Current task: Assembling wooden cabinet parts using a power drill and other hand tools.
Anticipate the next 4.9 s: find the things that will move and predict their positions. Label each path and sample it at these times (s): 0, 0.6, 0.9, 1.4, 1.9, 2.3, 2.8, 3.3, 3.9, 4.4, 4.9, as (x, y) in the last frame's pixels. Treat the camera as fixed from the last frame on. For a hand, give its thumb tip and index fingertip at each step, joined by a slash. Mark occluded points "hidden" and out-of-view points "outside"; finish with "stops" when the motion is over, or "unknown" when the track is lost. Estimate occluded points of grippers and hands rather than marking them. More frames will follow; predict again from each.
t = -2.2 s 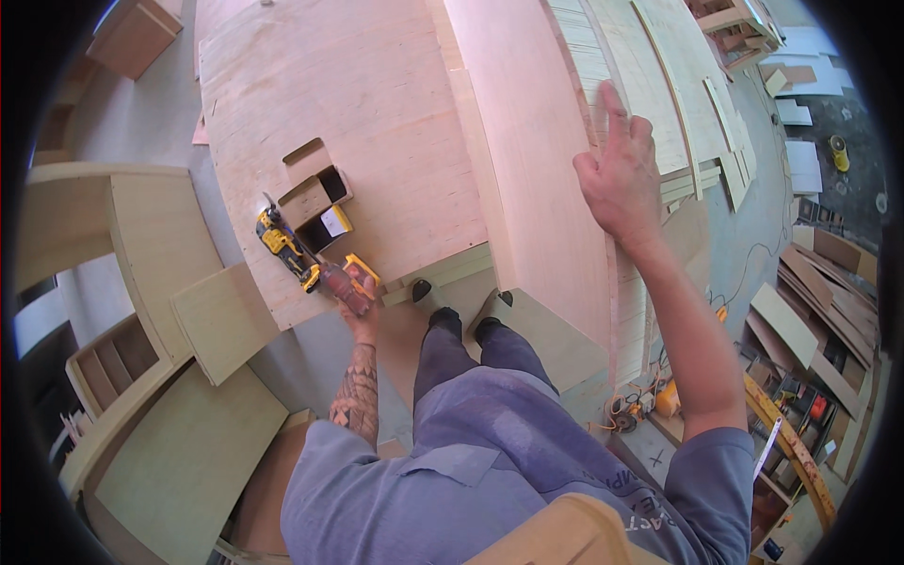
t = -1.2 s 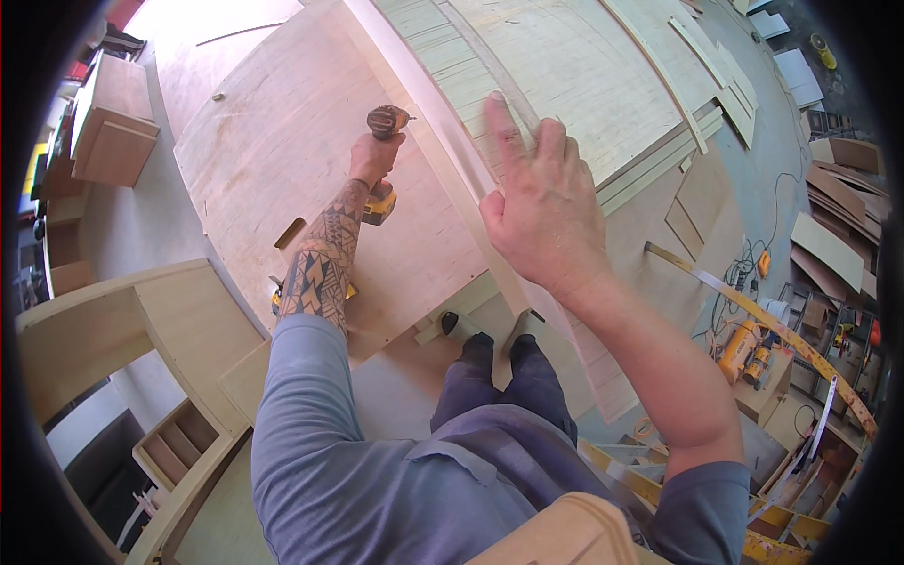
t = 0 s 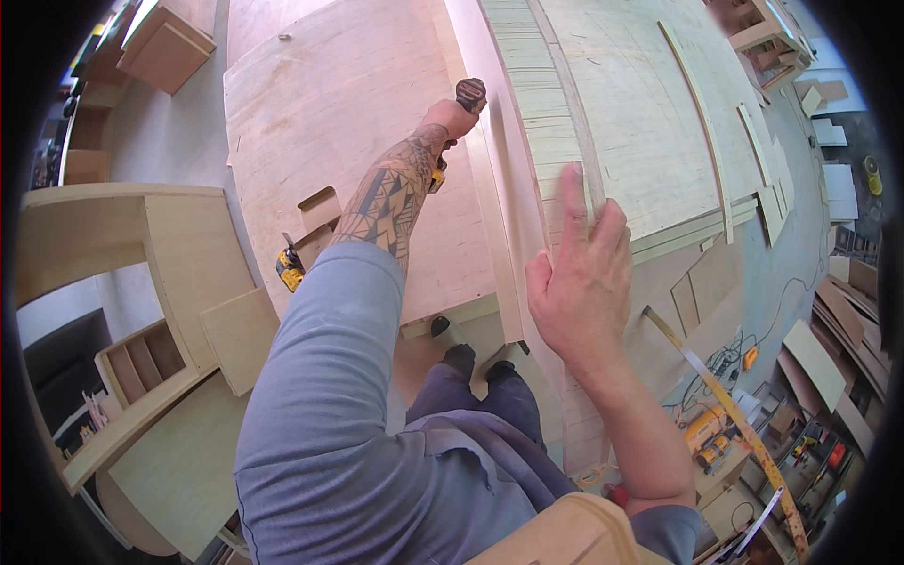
red and yellow cordless impact driver: (458, 120) (458, 122) (438, 174) (391, 306) (389, 303) (389, 303) (389, 303) (389, 303) (389, 303) (370, 303) (411, 325)
curved plywood cabinet panel: (530, 162) (530, 163) (525, 185) (512, 210) (516, 216) (528, 255) (534, 266) (540, 264) (555, 315) (559, 243) (573, 245)
left hand: (477, 116)/(462, 128) (477, 114)/(465, 130) (457, 163)/(442, 168) (409, 311)/(402, 296) (346, 234)/(348, 226) (344, 224)/(347, 226) (360, 208)/(367, 204) (390, 202)/(394, 200) (362, 219)/(368, 207) (392, 301)/(374, 277) (425, 319)/(414, 309)
right hand: (550, 259)/(582, 167) (555, 256)/(584, 166) (547, 248)/(573, 163) (585, 234)/(593, 153) (595, 238)/(601, 153) (575, 230)/(597, 164) (569, 246)/(599, 162) (572, 239)/(600, 163) (640, 255)/(649, 201) (496, 355)/(513, 341) (507, 330)/(529, 324)

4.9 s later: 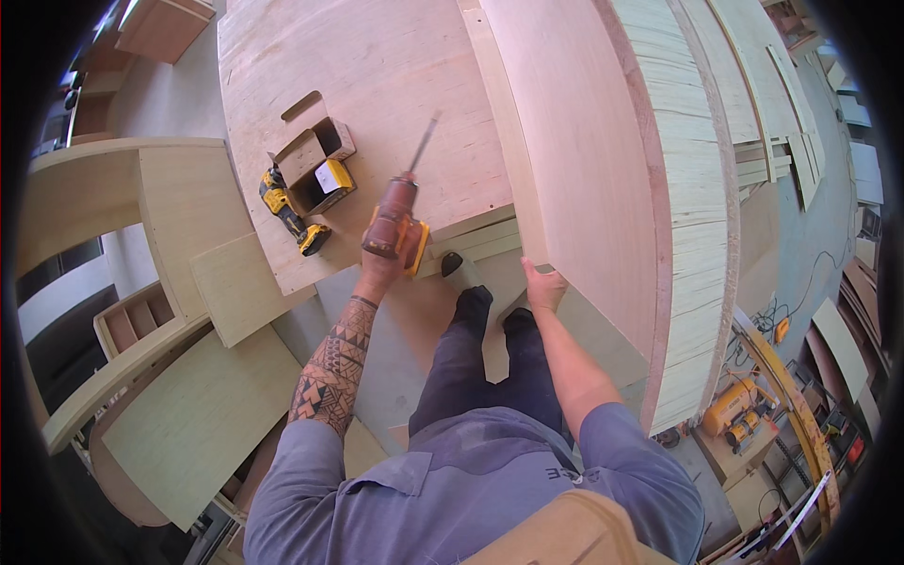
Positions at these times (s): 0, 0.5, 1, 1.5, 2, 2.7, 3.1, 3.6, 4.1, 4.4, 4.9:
red and yellow cordless impact driver: (395, 226) (444, 182) (481, 173) (498, 173) (499, 174) (374, 192) (384, 200) stops
curved plywood cabinet panel: (600, 162) (576, 151) (594, 163) (596, 150) (604, 150) (576, 113) (521, 59) (546, 74) (544, 74) (537, 61) (519, 73)
left hand: (418, 227)/(406, 217) (472, 184)/(454, 189) (496, 185)/(473, 188) (500, 190)/(479, 195) (508, 190)/(486, 195) (403, 204)/(391, 192) (385, 212)/(388, 187) (337, 142)/(340, 145) (337, 139)/(335, 138) (339, 125)/(334, 130) (357, 94)/(361, 91)
right hand: (526, 259)/(552, 253) (514, 258)/(540, 272) (521, 258)/(542, 275) (518, 258)/(539, 275) (523, 258)/(544, 265) (693, 250)/(666, 210) (661, 298)/(713, 190) (658, 306)/(720, 196) (655, 306)/(710, 199) (654, 299)/(706, 195) (641, 295)/(700, 170)

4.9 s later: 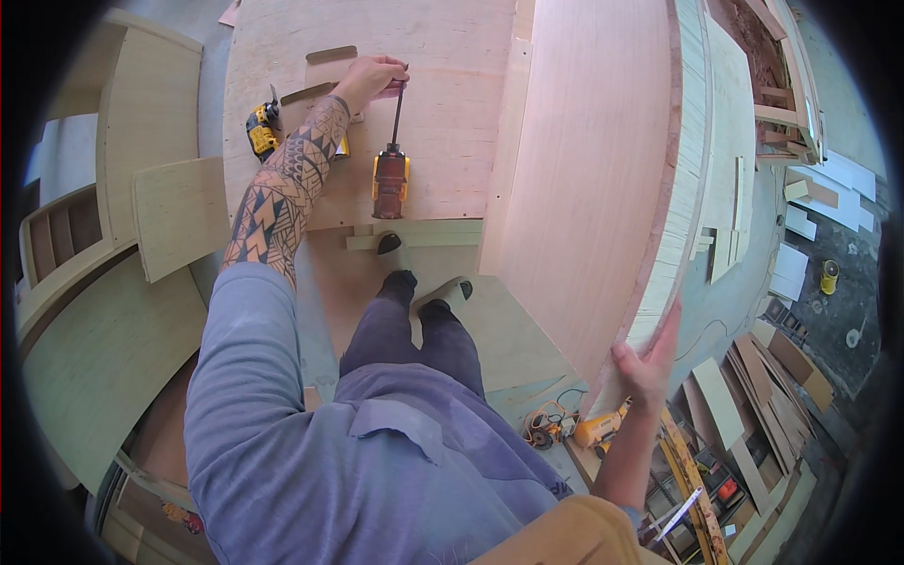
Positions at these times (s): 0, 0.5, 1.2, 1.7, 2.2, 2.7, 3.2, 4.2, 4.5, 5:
red and yellow cordless impact driver: (391, 184) (391, 184) (391, 184) (387, 180) (446, 265) (461, 256) (475, 262) (490, 251) (415, 291) (232, 231)
curved plywood cabinet panel: (593, 169) (595, 132) (585, 125) (591, 171) (611, 185) (603, 196) (602, 199) (605, 203) (599, 189) (575, 150)
left hand: (405, 71)/(408, 68) (410, 75)/(410, 76) (372, 117)/(379, 107) (404, 191)/(393, 181) (455, 263)/(440, 247) (468, 249)/(447, 244) (486, 240)/(462, 239) (486, 231)/(464, 244) (419, 273)/(400, 268) (255, 217)/(225, 220)
right hand: (616, 344)/(664, 279) (637, 237)/(695, 182) (634, 191)/(690, 148) (612, 177)/(664, 145) (601, 168)/(653, 140) (606, 165)/(654, 132) (607, 168)/(656, 132) (614, 169)/(659, 128) (595, 162)/(648, 130) (622, 173)/(670, 138)

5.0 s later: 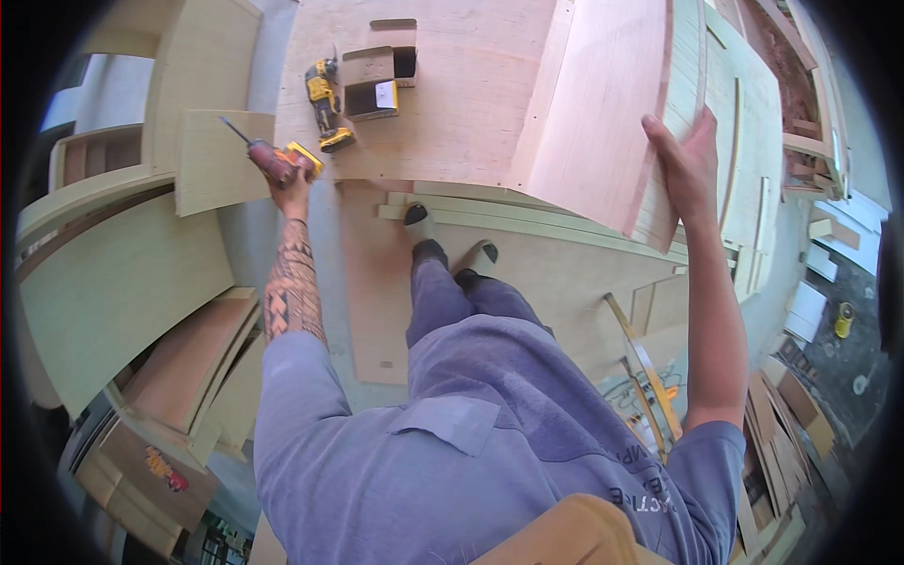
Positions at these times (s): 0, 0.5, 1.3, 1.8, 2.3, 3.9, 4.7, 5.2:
red and yellow cordless impact driver: (280, 161) (266, 150) (306, 150) stops
yellow and black oscillating multi-tool: (326, 106) (326, 106) (326, 106) (326, 106) (326, 106) (326, 106) (326, 106) (360, 126)
curved plywood cabinet panel: (607, 106) (596, 89) (604, 47) (480, 130) (402, 89) (612, 173) (586, 141) (591, 147)
left hand: (302, 159)/(272, 159) (299, 156)/(276, 160) (539, 172)/(530, 154) (315, 509)/(245, 460) (188, 514)/(164, 451) (446, 74)/(444, 84) (434, 122)/(432, 116) (356, 109)/(318, 94)
right hand: (646, 121)/(689, 107) (650, 120)/(694, 103) (598, 78)/(606, 72) (528, 143)/(492, 154) (499, 150)/(452, 154) (643, 249)/(623, 235) (642, 225)/(627, 221) (594, 206)/(577, 209)

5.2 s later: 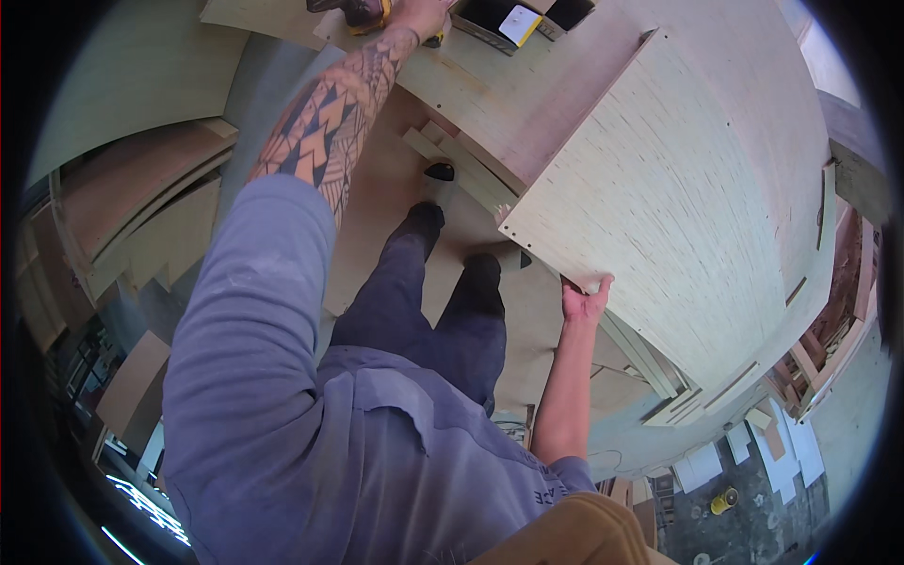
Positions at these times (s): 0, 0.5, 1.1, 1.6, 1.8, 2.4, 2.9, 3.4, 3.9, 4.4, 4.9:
yellow and black oscillating multi-tool: (435, 25) (412, 27) (417, 274) (425, 261) (428, 258) (431, 250) (435, 246) (430, 257) (434, 251) (436, 248) (409, 208)
left hand: (444, 5)/outside (434, 36)/(406, 1) (429, 288)/(399, 221) (431, 280)/(418, 211) (433, 278)/(420, 209) (438, 273)/(422, 206) (442, 267)/(426, 201) (438, 281)/(418, 214) (443, 274)/(423, 207) (443, 273)/(425, 205) (421, 225)/(380, 174)
right hand: (616, 274)/(596, 261) (583, 234)/(633, 252) unknown

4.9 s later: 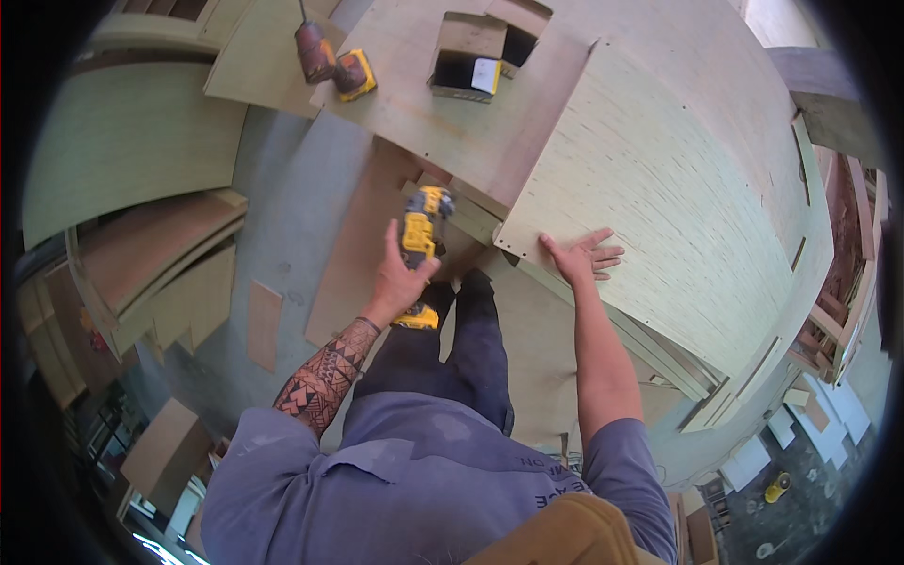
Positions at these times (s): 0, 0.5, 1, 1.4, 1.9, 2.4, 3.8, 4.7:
yellow and black oscillating multi-tool: (420, 247) (410, 64) (440, 55) (476, 0) stops
curved plywood cabinet panel: (657, 212) (657, 212) (657, 212) (657, 212) (659, 202) (673, 177) (677, 164) (677, 164)
pair of open cardboard screw boxes: (483, 52) (483, 52) (483, 52) (483, 52) (483, 52) (483, 52) (524, 20) (648, 134)
left hand: (432, 260)/(392, 220) (411, 67)/(382, 56) (438, 56)/(435, 48) (485, 52)/(475, 51) (523, 206)/(518, 208) (543, 141)/(533, 124) outside (623, 104)/(624, 104)
right hand: (541, 237)/(613, 234) (540, 241)/(612, 238) (533, 243)/(605, 239) (541, 248)/(614, 245) (596, 266)/(598, 287) (629, 242)/(618, 249) (585, 177)/(633, 197) (584, 184)/(629, 198)

